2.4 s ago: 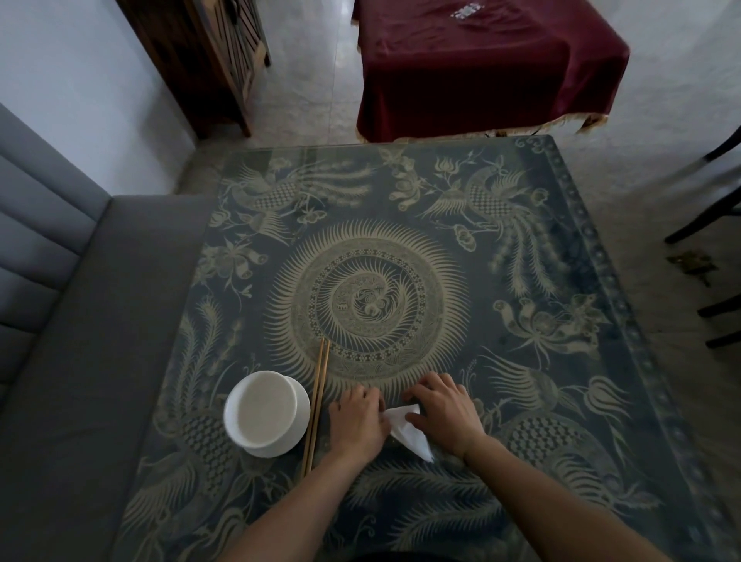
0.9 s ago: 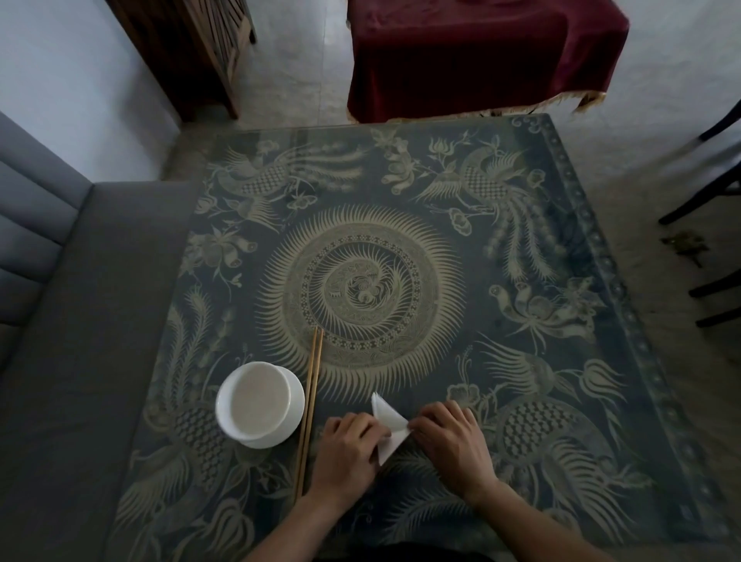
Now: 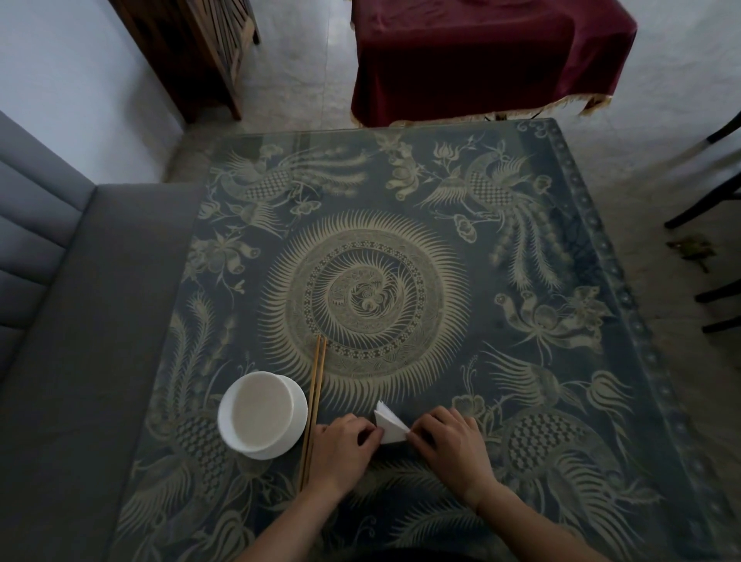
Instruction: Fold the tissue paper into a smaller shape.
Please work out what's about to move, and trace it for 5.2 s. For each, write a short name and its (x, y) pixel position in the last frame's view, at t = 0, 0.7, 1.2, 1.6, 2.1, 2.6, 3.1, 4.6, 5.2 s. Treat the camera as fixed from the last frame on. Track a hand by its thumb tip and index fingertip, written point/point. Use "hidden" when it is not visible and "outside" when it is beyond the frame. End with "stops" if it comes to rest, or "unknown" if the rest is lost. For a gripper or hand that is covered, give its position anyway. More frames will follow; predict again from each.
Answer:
left hand: (381, 424)/(376, 432) (387, 417)/(371, 431) (390, 481)/(392, 425) (389, 486)/(396, 424) (384, 502)/(385, 431) (381, 501)/(393, 433) (386, 482)/(389, 412) (380, 486)/(386, 439) (385, 443)/(382, 441)
right hand: (409, 434)/(415, 434) (413, 430)/(417, 429) (414, 490)/(410, 438) (417, 492)/(412, 434) (409, 488)/(404, 433) (425, 490)/(414, 439) (416, 486)/(411, 434) (428, 480)/(420, 439) (419, 453)/(412, 431)

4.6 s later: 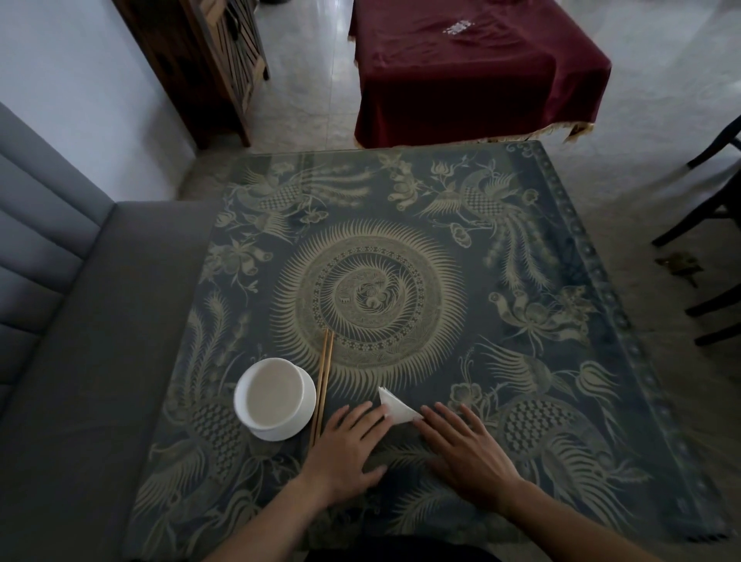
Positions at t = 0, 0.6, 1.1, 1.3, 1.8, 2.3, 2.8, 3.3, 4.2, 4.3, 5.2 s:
white tissue paper: (397, 409) (395, 407) (395, 405) (395, 405) (391, 376) (377, 411) (362, 382) (348, 397) (340, 405) (343, 401) (348, 405)
left hand: (385, 464)/(390, 422) (389, 425)/(386, 424) (393, 425)/(384, 425) (390, 414)/(385, 412) (387, 386)/(387, 379) (372, 392)/(360, 400) (361, 399)/(356, 405) (341, 413)/(342, 423) (336, 422)/(328, 443) (341, 422)/(334, 430) (334, 417)/(344, 384)
right hand: (429, 458)/(421, 422) (420, 434)/(414, 414) (413, 431)/(414, 415) (412, 425)/(415, 417) (404, 380)/(407, 385) (378, 395)/(375, 380) (368, 388)/(368, 387) (354, 393)/(358, 396) (350, 383)/(362, 390) (356, 390)/(362, 392) (375, 458)/(366, 415)

